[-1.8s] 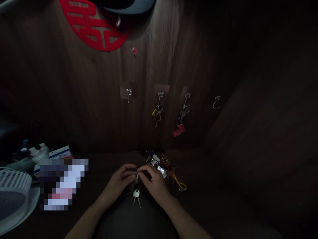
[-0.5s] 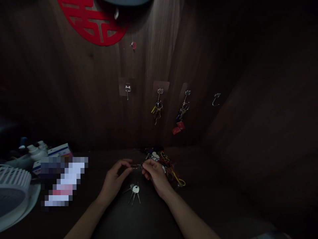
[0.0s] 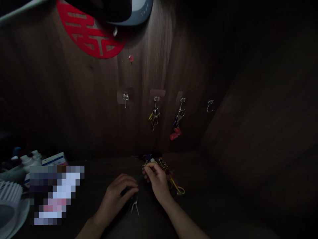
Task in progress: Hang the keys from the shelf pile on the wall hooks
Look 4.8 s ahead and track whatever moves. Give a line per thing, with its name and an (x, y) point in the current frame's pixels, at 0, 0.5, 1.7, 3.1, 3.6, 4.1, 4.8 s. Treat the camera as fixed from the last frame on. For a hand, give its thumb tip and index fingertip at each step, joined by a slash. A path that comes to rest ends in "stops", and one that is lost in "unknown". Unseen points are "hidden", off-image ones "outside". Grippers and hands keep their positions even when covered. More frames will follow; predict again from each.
small bunch of long silver keys: (146, 170) (160, 140) (159, 117) stops
bunch of round-headed silver keys: (135, 204) (135, 204) (135, 204) (136, 190) (135, 184) (131, 178) (133, 180)
left hand: (137, 189)/(138, 189) (128, 179)/(131, 177) (124, 175)/(125, 173) (137, 193)/(138, 186) (136, 185)/(141, 180) (130, 174)/(135, 169) (132, 176)/(137, 171)
right hand: (146, 167)/(144, 170) (163, 130)/(160, 132) (161, 133)/(159, 132) (136, 181)/(136, 181) (137, 174)/(140, 177) (134, 178)/(134, 173) (135, 178)/(137, 171)

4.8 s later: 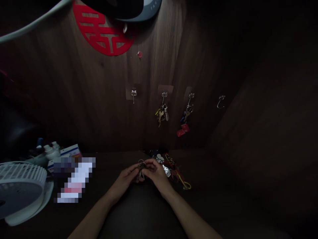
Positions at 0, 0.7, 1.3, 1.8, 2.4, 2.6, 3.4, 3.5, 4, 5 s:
bunch of round-headed silver keys: (141, 171) (142, 167) (142, 168) (139, 167) (145, 167) (151, 157) (163, 112) stops
left hand: (140, 169)/(145, 164) (136, 165)/(142, 166) (138, 167)/(141, 167) (138, 166)/(139, 169) (137, 165)/(141, 169) (137, 165)/(139, 167) (136, 163)/(138, 164) (136, 163)/(138, 164) (136, 164)/(137, 164) (136, 167)/(138, 167)
right hand: (142, 170)/(144, 164) (148, 164)/(148, 163) (145, 166)/(145, 164) (144, 170)/(143, 168) (151, 163)/(149, 165) (157, 151)/(156, 154) (165, 100)/(166, 103) (165, 100)/(166, 104) (165, 107)/(163, 103) (168, 143)/(164, 142)

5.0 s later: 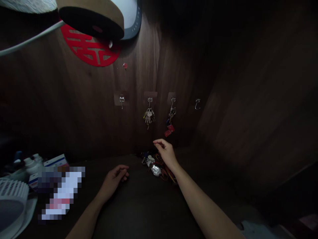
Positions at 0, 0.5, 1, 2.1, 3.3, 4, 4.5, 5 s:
silver fob keychain with mouse-shaped tag: (155, 168) (153, 167) (132, 177) (127, 188) (123, 191) stops
reddish-brown strap keychain: hidden hidden hidden (150, 182) (146, 181) (143, 178) (137, 178) (145, 178)
yellow and red beaded cord keychain: hidden hidden hidden (162, 167) (170, 169) (175, 163) (177, 164) (177, 164)
keys with yellow loop cord: (171, 177) (167, 183) (161, 191) (167, 191) (172, 185) stops
left hand: (127, 169)/(129, 169) (128, 170)/(130, 169) (127, 171)/(130, 168) (125, 172)/(127, 171) (141, 185)/(136, 190) (137, 168)/(130, 177) (137, 173)/(134, 172) (139, 176)/(138, 173)
right hand: (156, 144)/(153, 143) (154, 166)/(151, 162) (134, 188)/(129, 175) (166, 170)/(167, 175) (174, 165)/(172, 168) (176, 162)/(172, 162) (141, 181)/(137, 175) (149, 168)/(148, 171)

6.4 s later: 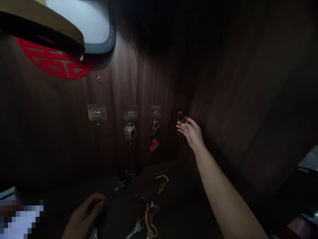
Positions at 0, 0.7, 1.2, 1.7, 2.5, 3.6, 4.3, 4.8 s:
reddish-brown strap keychain: (181, 126) (177, 127) (177, 132) stops
silver key on a red cord: (135, 230) (135, 230) (135, 230) (135, 230) (135, 230) hidden (116, 230) (120, 226)
left hand: (107, 199)/(106, 201) (106, 203)/(107, 204) (107, 206)/(107, 206) (110, 215)/(113, 217) (111, 216)/(114, 216) (120, 223)/(126, 224) (116, 205)/(116, 199) (123, 208)/(122, 203)
right hand: (183, 123)/(184, 118) (175, 133)/(178, 132) (180, 147)/(180, 143) (173, 166)/(173, 163) (150, 194)/(146, 197) (152, 193)/(147, 196) (142, 197)/(137, 198) (129, 211)/(127, 214)

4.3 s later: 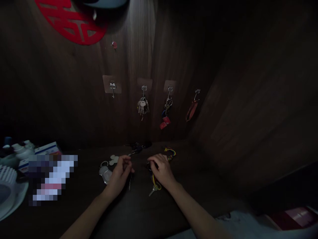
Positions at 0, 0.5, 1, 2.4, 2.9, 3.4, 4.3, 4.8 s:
silver key on a red cord: (131, 179) (133, 177) (141, 165) (196, 109) (194, 104) stops
left hand: (130, 163)/(130, 160) (135, 166)/(135, 163) (140, 169)/(144, 168) unknown
right hand: (151, 162)/(147, 162) (141, 169)/(139, 171) (143, 163)/(142, 167) (198, 111)/(197, 107) (195, 99)/(195, 99) (195, 107)/(196, 107) (169, 145)/(166, 145) (148, 168)/(145, 168)

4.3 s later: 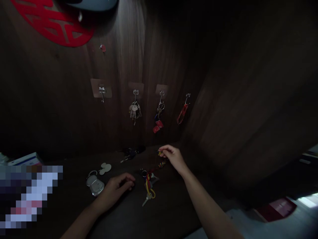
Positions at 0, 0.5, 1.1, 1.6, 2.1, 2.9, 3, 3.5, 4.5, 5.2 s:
yellow and red beaded cord keychain: (161, 162) (161, 162) (161, 162) (155, 164) (140, 167) (140, 171) (142, 173) (150, 159) (188, 104) (191, 103)
left hand: (133, 183)/(135, 183) (131, 181)/(135, 181) (130, 185)/(135, 180) (128, 175)/(129, 177) (124, 170)/(123, 178) (118, 166)/(118, 180) (116, 165)/(115, 179) (119, 166)/(118, 176) (127, 170)/(129, 178) (126, 169)/(129, 177)
right hand: (162, 150)/(160, 150) (142, 175)/(138, 176) (140, 173)/(133, 171) (141, 176)/(141, 175) (144, 167)/(141, 166) (140, 172)/(139, 174) (139, 174)/(139, 172) (149, 161)/(149, 159) (187, 103)/(187, 104) (192, 98)/(192, 102)

